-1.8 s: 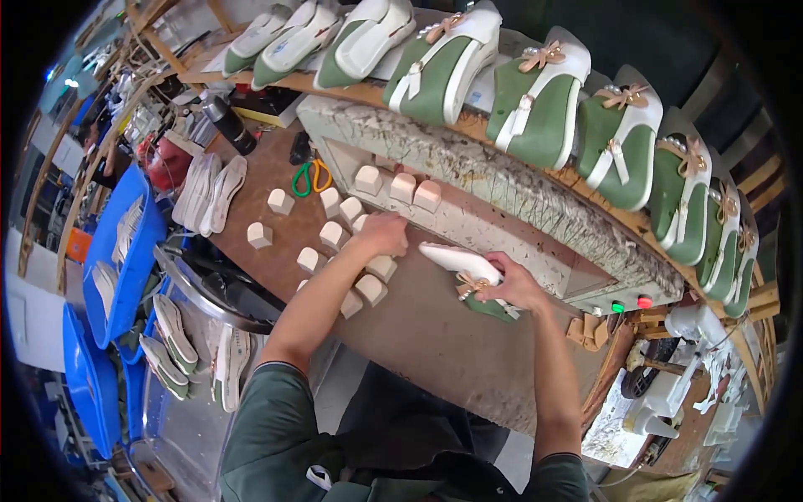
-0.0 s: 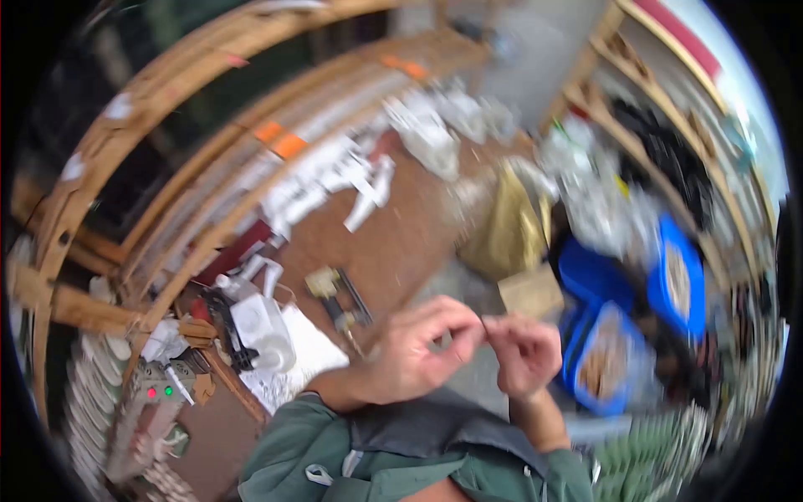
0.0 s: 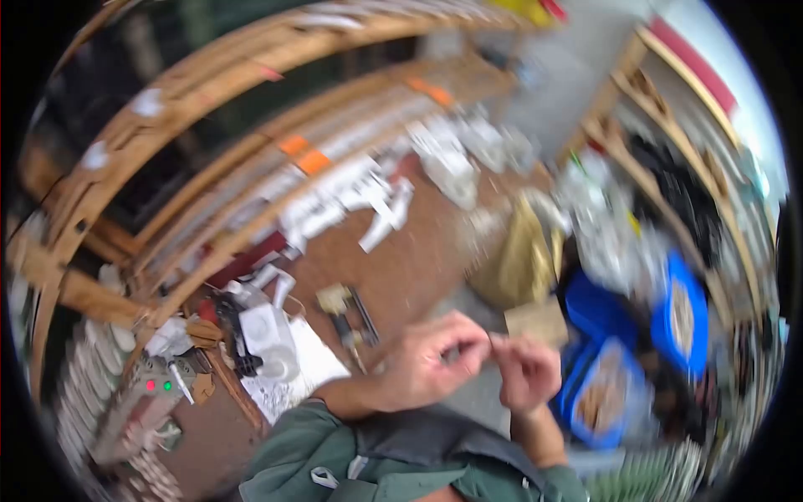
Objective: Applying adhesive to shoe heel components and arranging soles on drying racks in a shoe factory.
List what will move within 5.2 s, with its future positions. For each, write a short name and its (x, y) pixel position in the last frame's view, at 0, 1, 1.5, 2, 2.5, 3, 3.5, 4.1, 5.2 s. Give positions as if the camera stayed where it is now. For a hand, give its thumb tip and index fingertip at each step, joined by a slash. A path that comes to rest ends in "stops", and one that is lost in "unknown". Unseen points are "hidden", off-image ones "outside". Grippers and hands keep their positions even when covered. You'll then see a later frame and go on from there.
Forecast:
stack of tan insoles: hidden (499, 6) (503, 12) (495, 7) outside outside (460, 3) outside (369, 501)
left hand: (474, 356)/(476, 349) (303, 9)/(294, 7) (295, 40)/(257, 35) outside/(250, 8) (323, 8)/(287, 24) (291, 1)/(281, 10) (352, 10)/(330, 18) outside/(378, 4) outside
right hand: (487, 359)/(507, 349) (468, 8)/(474, 1) (476, 19)/(473, 8) (503, 19)/(504, 16) (443, 11)/(442, 2) (450, 1)/(446, 2) (449, 2)/outside (444, 1)/outside (402, 481)/(350, 469)

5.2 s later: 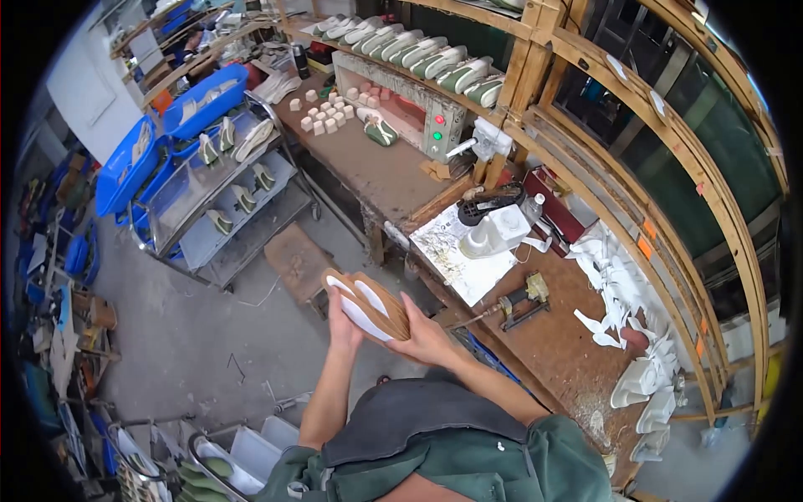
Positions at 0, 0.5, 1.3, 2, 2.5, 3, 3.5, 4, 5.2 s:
stack of tan insoles: (366, 306) (390, 191) (412, 189) (414, 199) (418, 262) (409, 256) (424, 266) (421, 277) (463, 188)
wooden-handled hammer: (492, 202) (492, 202) (492, 202) (492, 202) (500, 204) (457, 193) (370, 158) stops
black rubber sole: (484, 210) (484, 210) (484, 210) (484, 210) (484, 210) (484, 210) (484, 210) (496, 208) (413, 193)
left hand: (329, 289)/(352, 276) (369, 171)/(386, 180) (400, 178)/(409, 181) (402, 181)/(411, 190) (487, 215)/(495, 202) (444, 210)/(454, 205) (438, 214)/(446, 197) (482, 233)/(482, 210) (418, 190)/(421, 182)
right hand: (391, 341)/(409, 293) (409, 221)/(416, 191) (405, 214)/(434, 194) (404, 214)/(422, 204) (406, 264)/(426, 283) (397, 267)/(419, 282) (411, 260)/(430, 278) (417, 269)/(428, 287) (477, 169)/(484, 170)

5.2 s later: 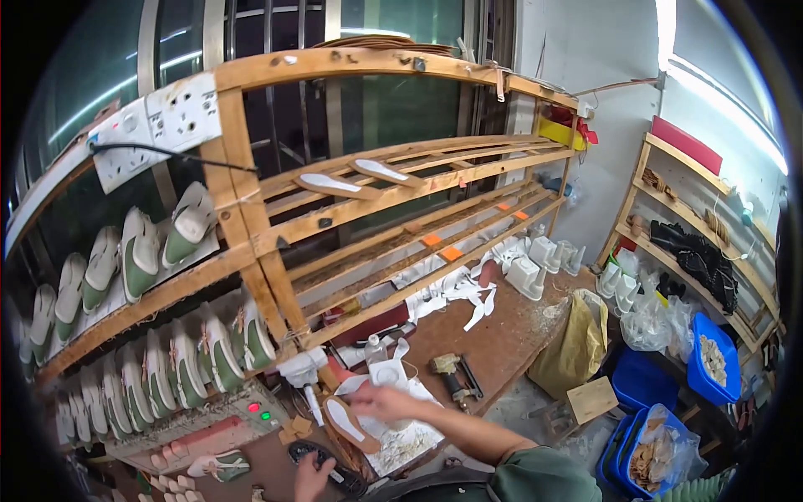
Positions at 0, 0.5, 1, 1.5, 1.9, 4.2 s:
black rubber sole: (329, 467) (322, 464) (316, 460) (311, 457) stops
tan insole with white pad: (336, 186) (329, 187) (333, 224) (319, 352) (324, 295) hidden
tan insole with white pad: (385, 172) (373, 168) (389, 162) (336, 339) (356, 265) hidden
left hand: (334, 463)/(315, 455) (322, 177)/(295, 185) (337, 228)/(329, 222) (324, 377)/(321, 360) (319, 290)/(315, 286) outside
right hand: (357, 406)/(353, 396) (369, 186)/(379, 177) (421, 194)/(414, 178) (364, 401)/(363, 367) (356, 291)/(366, 272) outside

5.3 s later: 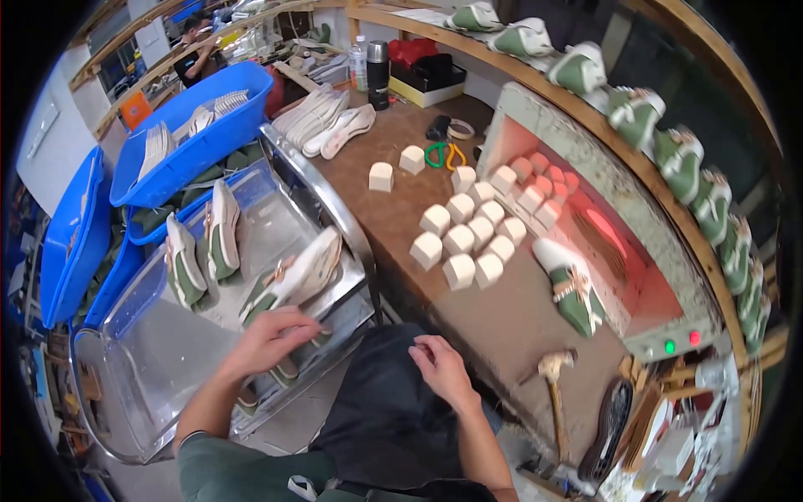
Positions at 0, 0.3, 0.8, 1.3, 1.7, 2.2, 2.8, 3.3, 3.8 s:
left hand: (314, 332)/(317, 332) (280, 176)/(278, 180) (318, 6)/(323, 13) outside/(332, 4) outside/(340, 1) (335, 7)/(337, 20) (356, 324)/(361, 326) (389, 420)/(380, 423) (414, 78)/(407, 83)
right hand: (414, 354)/(418, 344) (402, 232)/(410, 225) (403, 242)/(443, 216) (406, 245)/(437, 219) (405, 253)/(438, 230) (405, 252)/(442, 225) (382, 291)/(393, 295) (438, 442)/(432, 438) (460, 358)/(451, 357)

